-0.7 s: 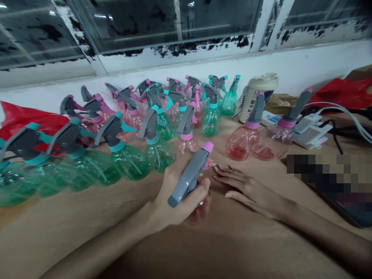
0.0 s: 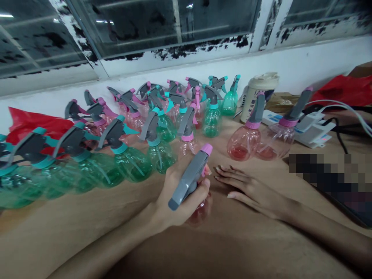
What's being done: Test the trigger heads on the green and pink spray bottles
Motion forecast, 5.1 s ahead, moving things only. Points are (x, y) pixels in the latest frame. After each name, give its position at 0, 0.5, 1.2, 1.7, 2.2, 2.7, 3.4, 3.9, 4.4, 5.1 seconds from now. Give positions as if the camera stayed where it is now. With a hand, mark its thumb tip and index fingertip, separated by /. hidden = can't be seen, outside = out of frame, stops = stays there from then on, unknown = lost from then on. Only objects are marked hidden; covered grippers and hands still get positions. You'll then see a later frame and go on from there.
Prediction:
pink spray bottle with grey trigger head: (195, 196) (195, 193) (195, 195) (195, 193) (197, 194) (220, 199) (235, 165) (220, 142) (220, 140) (219, 137)
left hand: (205, 180)/(211, 175) (205, 180)/(213, 166) (206, 182)/(212, 172) (205, 179)/(212, 169) (210, 177)/(211, 159) (242, 194)/(231, 166) (208, 202)/(208, 186) (212, 211)/(215, 194) (210, 212)/(215, 194) (209, 207)/(216, 192)
right hand: (228, 197)/(215, 177) (229, 200)/(216, 178) (229, 200)/(216, 179) (229, 200)/(217, 179) (226, 211)/(216, 177) (224, 239)/(218, 180) (229, 182)/(237, 158) (217, 158)/(226, 141) unknown

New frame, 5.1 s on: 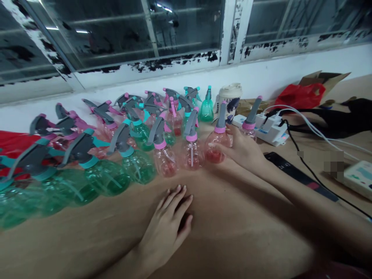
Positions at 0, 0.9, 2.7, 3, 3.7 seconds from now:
pink spray bottle with grey trigger head: (219, 138) (224, 171) (153, 210) (151, 211) (148, 210)
left hand: (187, 214)/(193, 198) (186, 212)/(190, 198) (169, 194)/(166, 190) (162, 197)/(165, 191) (162, 201)/(160, 195)
right hand: (214, 144)/(224, 127) (217, 190)/(231, 164) (199, 219)/(189, 192) (193, 218)/(183, 193) (195, 211)/(184, 193)

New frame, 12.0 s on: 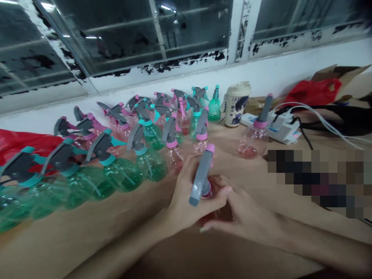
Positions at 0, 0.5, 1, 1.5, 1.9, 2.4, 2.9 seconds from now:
pink spray bottle with grey trigger head: (205, 191) (241, 164) (233, 140) (227, 136) stops
left hand: (224, 188)/(216, 163) (223, 191)/(219, 168) (210, 197)/(212, 188) (210, 196)/(212, 189) (210, 194)/(212, 189) (210, 193)/(212, 187) (208, 190)/(209, 186)
right hand: (208, 232)/(202, 183) (241, 187)/(238, 161) (232, 153)/(237, 138) (227, 146)/(232, 132) (227, 147)/(232, 133) (266, 137)/(264, 135) (249, 136)/(252, 126)

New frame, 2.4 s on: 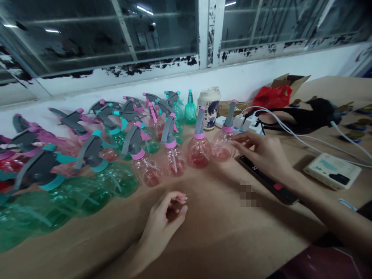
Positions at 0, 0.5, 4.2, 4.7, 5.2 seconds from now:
pink spray bottle with grey trigger head: (225, 137) (226, 136) (133, 218) stops
left hand: (183, 206)/(185, 200) (182, 204)/(183, 199) (150, 204)/(152, 189) unknown
right hand: (233, 144)/(232, 141) (220, 143)/(223, 132) (186, 212)/(174, 199) stops

